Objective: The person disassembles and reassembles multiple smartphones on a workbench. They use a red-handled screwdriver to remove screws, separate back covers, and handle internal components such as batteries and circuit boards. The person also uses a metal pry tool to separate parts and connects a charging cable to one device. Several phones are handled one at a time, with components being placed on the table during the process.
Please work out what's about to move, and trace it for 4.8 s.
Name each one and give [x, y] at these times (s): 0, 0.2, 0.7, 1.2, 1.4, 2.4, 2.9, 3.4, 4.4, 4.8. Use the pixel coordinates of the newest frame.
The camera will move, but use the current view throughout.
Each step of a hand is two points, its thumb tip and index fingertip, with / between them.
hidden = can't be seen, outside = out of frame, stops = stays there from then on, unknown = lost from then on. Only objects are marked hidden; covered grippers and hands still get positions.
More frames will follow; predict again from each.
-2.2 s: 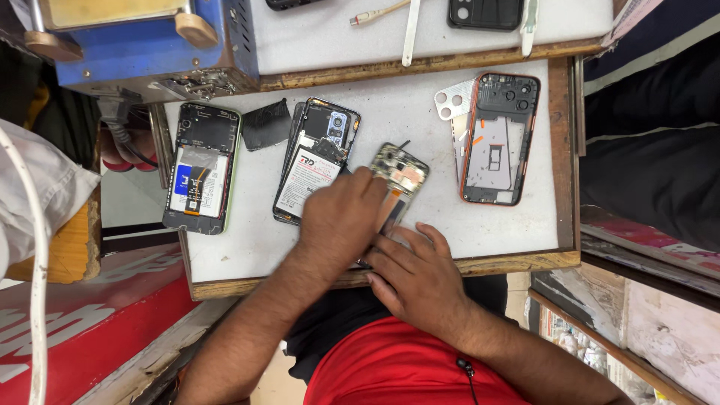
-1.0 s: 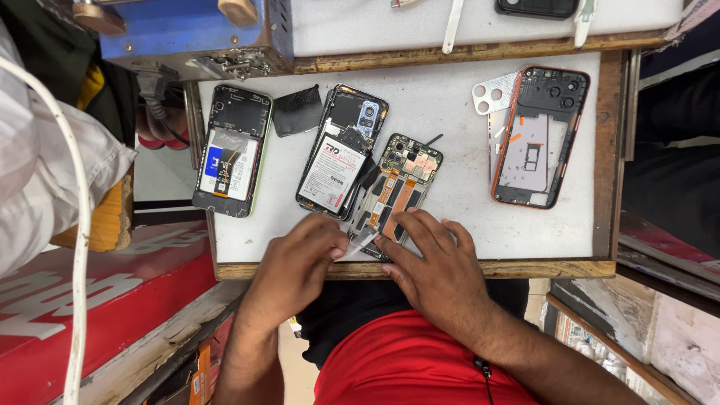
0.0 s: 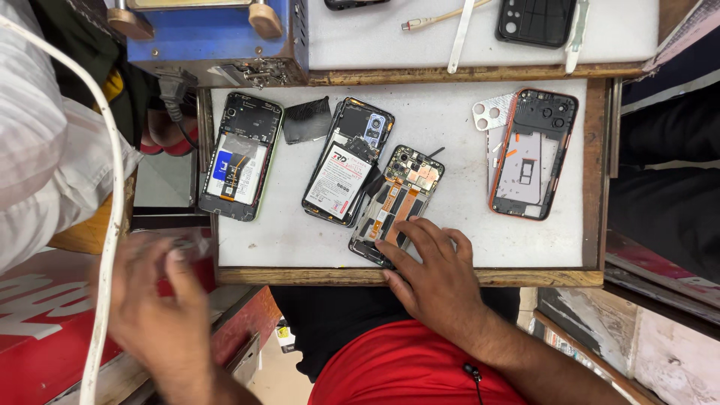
phone midframe with circuit board: [396, 205] [395, 205] [404, 203] [405, 204] [406, 205] [394, 208] [400, 208] [438, 210] [442, 206] [441, 212]
left hand: [187, 246]/[178, 237] [333, 233]/[335, 218] [389, 182]/[400, 174] [398, 191]/[409, 174] [395, 189]/[403, 171] [359, 278]/[353, 256] [401, 257]/[378, 222] [409, 271]/[411, 230] [417, 270]/[424, 232] [433, 278]/[425, 205]
right hand: [386, 278]/[383, 244] [387, 279]/[382, 248] [388, 278]/[385, 249] [386, 278]/[382, 248] [386, 278]/[382, 248] [402, 268]/[394, 249] [453, 242]/[450, 216] [451, 219]/[483, 148] [460, 205]/[482, 142] [474, 214]/[481, 154]

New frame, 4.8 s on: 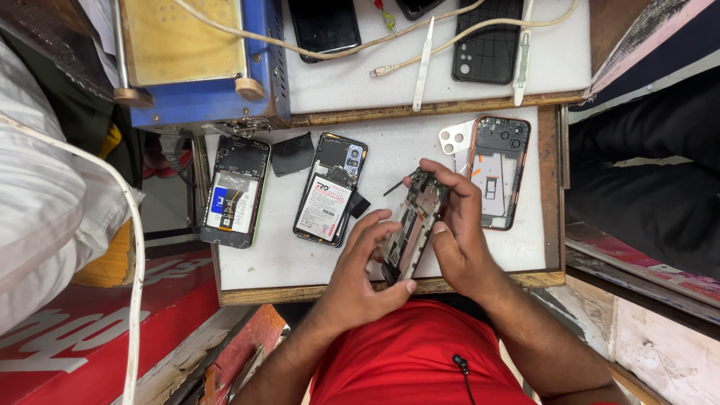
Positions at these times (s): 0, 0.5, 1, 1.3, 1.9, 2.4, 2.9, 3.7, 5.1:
phone midframe with circuit board: [412, 228] [394, 223] [289, 222] [311, 224] [376, 233] [400, 236] [411, 228] [397, 219] [392, 227]
black phone display panel: hidden [422, 226] [551, 92] [546, 22] [541, 40] stops
left hand: [410, 287]/[398, 222] [399, 278]/[383, 210] [322, 271]/[275, 208] [336, 276]/[302, 213] [332, 269]/[378, 219] [366, 261]/[396, 228] [375, 252]/[396, 224] [224, 123]/[231, 129] [385, 248]/[381, 241]
right hand: [441, 227]/[439, 176] [433, 214]/[433, 175] [583, 119]/[594, 127] [553, 95]/[548, 74] [426, 223]/[425, 184] [443, 215]/[437, 188] [445, 209]/[434, 188] [430, 214]/[429, 185] [419, 231]/[419, 195]

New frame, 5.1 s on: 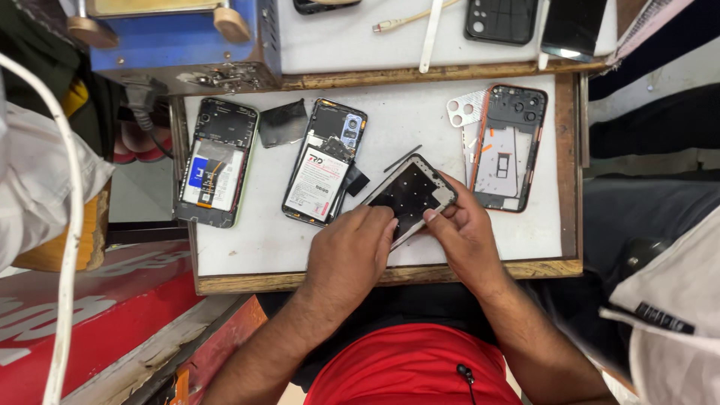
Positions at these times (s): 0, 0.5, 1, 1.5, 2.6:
left hand: [392, 227]/[388, 218] [427, 199]/[428, 183] [429, 197]/[429, 180] [432, 196]/[430, 181] [433, 198]/[429, 187]
right hand: [428, 212]/[428, 174] [423, 221]/[423, 198] [424, 220]/[424, 198] [420, 222]/[421, 203] [418, 225]/[420, 202]

